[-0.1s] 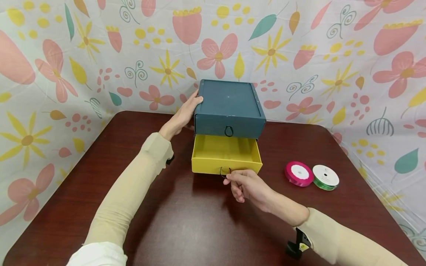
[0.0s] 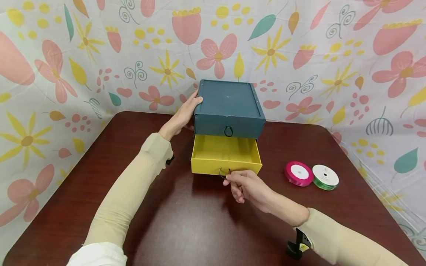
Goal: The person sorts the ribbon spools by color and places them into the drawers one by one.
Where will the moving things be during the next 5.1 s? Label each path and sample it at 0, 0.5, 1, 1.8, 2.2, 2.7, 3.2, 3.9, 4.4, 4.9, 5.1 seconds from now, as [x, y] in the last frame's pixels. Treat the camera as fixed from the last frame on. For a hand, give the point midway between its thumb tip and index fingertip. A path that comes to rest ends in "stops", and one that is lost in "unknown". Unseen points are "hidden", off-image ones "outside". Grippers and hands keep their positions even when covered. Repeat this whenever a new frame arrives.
right hand: [233, 182] [234, 187] [233, 191] [255, 174] [275, 149] [285, 147] [290, 158] [293, 171] [295, 173] stops

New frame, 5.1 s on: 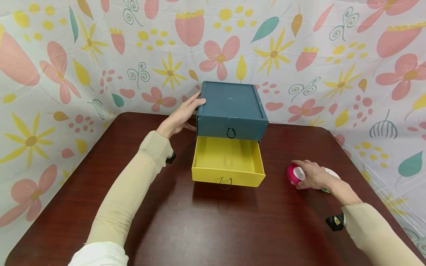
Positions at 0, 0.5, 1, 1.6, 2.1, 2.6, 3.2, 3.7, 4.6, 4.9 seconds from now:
pink ribbon spool: [300, 174] [298, 174] [294, 169] [288, 163] [283, 158] [281, 154] [272, 152] [260, 152] [243, 152] [239, 153]
right hand: [301, 175] [298, 174] [294, 170] [288, 164] [284, 160] [283, 156] [272, 153] [261, 153] [244, 154] [241, 155]

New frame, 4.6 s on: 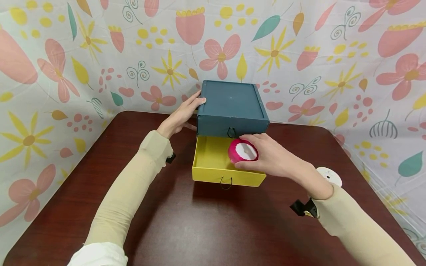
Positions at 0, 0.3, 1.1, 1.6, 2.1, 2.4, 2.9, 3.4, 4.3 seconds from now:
pink ribbon spool: [244, 152] [240, 153] [233, 156] [236, 159] stops
right hand: [245, 154] [242, 155] [235, 156] [236, 155] [239, 163] [234, 188] [233, 204] [228, 199] [230, 193]

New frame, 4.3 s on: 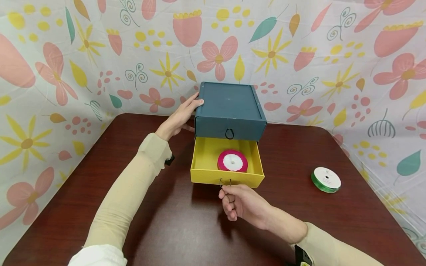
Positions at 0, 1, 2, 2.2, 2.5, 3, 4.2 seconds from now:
yellow plastic drawer with black loop handle: [227, 163] [227, 161] [227, 159] [227, 158] [227, 156] [227, 153] [227, 150]
right hand: [228, 194] [231, 189] [232, 181] [232, 178] [232, 175] [232, 169] [232, 159]

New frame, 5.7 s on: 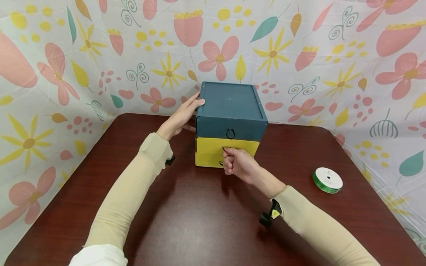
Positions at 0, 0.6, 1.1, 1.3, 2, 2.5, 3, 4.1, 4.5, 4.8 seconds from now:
yellow plastic drawer with black loop handle: [224, 161] [224, 161] [224, 161] [224, 161] [224, 161] [224, 163] [224, 166] [224, 171] stops
right hand: [231, 152] [235, 163] [229, 168] [229, 167] [229, 169] [229, 173] [229, 179] [228, 190] [228, 194] [228, 196]

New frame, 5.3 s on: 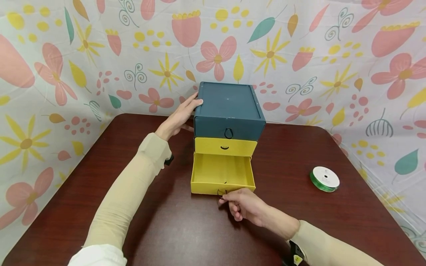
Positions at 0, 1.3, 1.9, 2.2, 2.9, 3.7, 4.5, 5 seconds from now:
green ribbon spool: [325, 179] [325, 179] [325, 179] [325, 179] [321, 178] [307, 172] [290, 167] [279, 167]
right hand: [227, 201] [285, 159] [318, 159] [324, 167] [323, 172] [307, 167] [289, 164] [278, 164]

